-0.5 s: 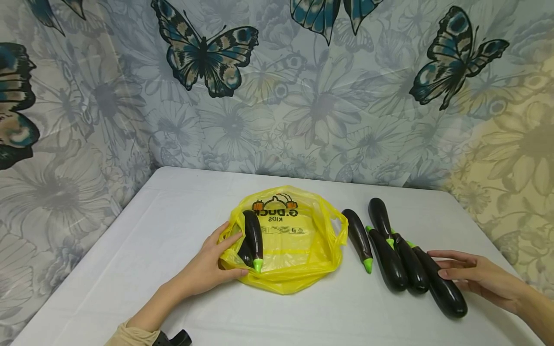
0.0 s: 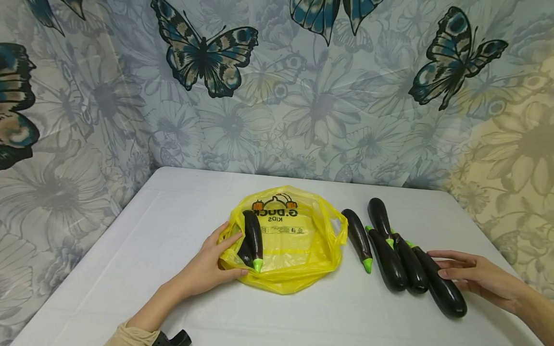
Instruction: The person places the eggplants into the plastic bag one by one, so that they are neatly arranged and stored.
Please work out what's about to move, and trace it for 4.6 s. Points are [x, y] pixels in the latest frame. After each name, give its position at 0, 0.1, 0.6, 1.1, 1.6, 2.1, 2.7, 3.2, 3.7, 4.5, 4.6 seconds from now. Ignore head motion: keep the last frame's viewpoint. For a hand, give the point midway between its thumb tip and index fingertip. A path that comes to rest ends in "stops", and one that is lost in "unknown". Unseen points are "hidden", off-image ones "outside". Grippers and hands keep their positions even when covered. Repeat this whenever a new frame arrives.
dark purple eggplant: [442, 286] [442, 286] [443, 287] [444, 285] [445, 278] [438, 266] [390, 255] [343, 250] [287, 239] [276, 242] [277, 242]
right hand: [446, 262] [446, 262] [447, 262] [451, 261] [457, 257] [452, 249] [404, 235] [352, 231] [299, 223] [285, 226] [287, 225]

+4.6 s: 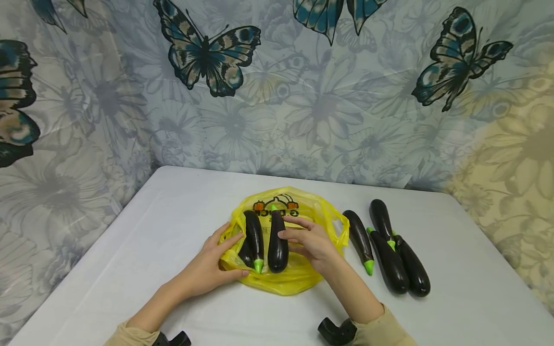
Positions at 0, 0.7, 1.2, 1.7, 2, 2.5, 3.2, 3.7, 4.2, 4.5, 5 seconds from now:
right hand: [288, 226] [285, 234] [285, 236] [281, 241] [281, 241] [281, 241] [281, 242] [284, 242] [339, 220] [379, 216] [382, 215]

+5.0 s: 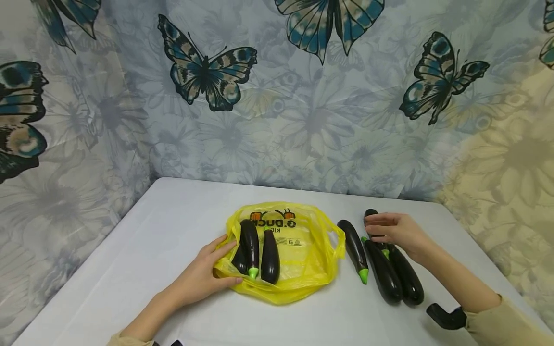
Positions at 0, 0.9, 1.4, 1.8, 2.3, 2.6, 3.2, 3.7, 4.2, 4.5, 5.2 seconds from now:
dark purple eggplant: [354, 249] [354, 249] [351, 248] [352, 248] [353, 247] [354, 247] [358, 241] [362, 235] [369, 227] [367, 225] [335, 222]
right hand: [375, 224] [363, 230] [356, 232] [353, 230] [357, 230] [359, 229] [367, 223] [373, 219] [381, 212] [378, 209] [343, 206]

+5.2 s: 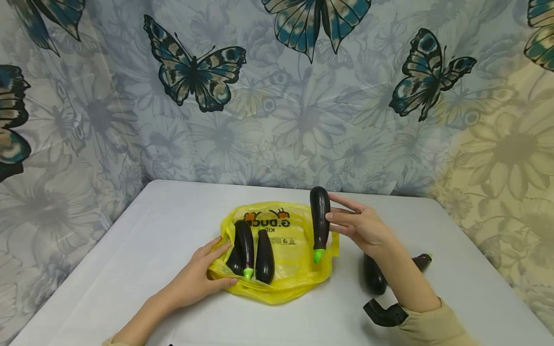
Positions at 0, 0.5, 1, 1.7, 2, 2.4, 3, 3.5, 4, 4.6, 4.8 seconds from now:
dark purple eggplant: [320, 221] [286, 234] [276, 249] [276, 248] [274, 244] stops
right hand: [336, 204] [300, 219] [285, 234] [285, 238] [284, 236] [283, 237] [283, 237] [283, 237] [283, 237] [284, 232] [284, 231]

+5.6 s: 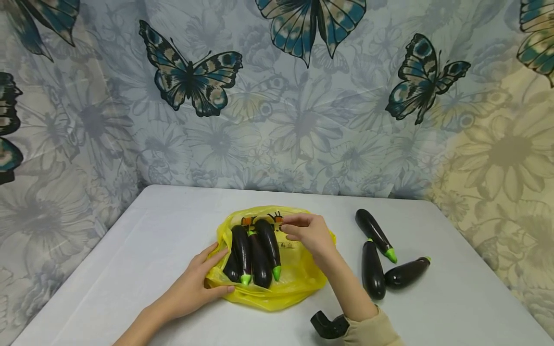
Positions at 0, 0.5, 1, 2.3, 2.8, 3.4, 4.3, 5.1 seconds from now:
dark purple eggplant: [406, 273] [406, 273] [406, 273] [403, 272] [396, 267] [396, 267] [399, 268] [400, 269]
right hand: [290, 226] [357, 226] [426, 250] [429, 259] [415, 252] stops

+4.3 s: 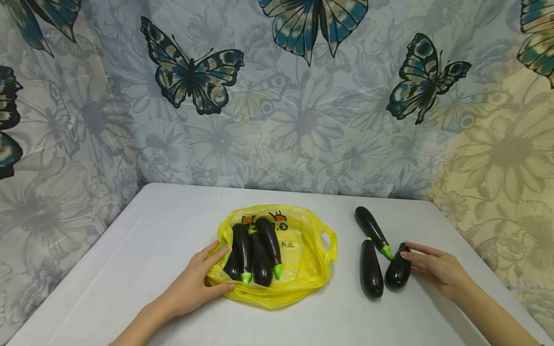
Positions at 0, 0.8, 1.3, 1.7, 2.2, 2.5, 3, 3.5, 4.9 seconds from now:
dark purple eggplant: [399, 267] [400, 268] [402, 268] [403, 268] [401, 255] [383, 257] [333, 252] [295, 248] [289, 261]
right hand: [412, 251] [413, 252] [414, 252] [416, 249] [417, 236] [397, 236] [343, 229] [303, 227] [291, 244]

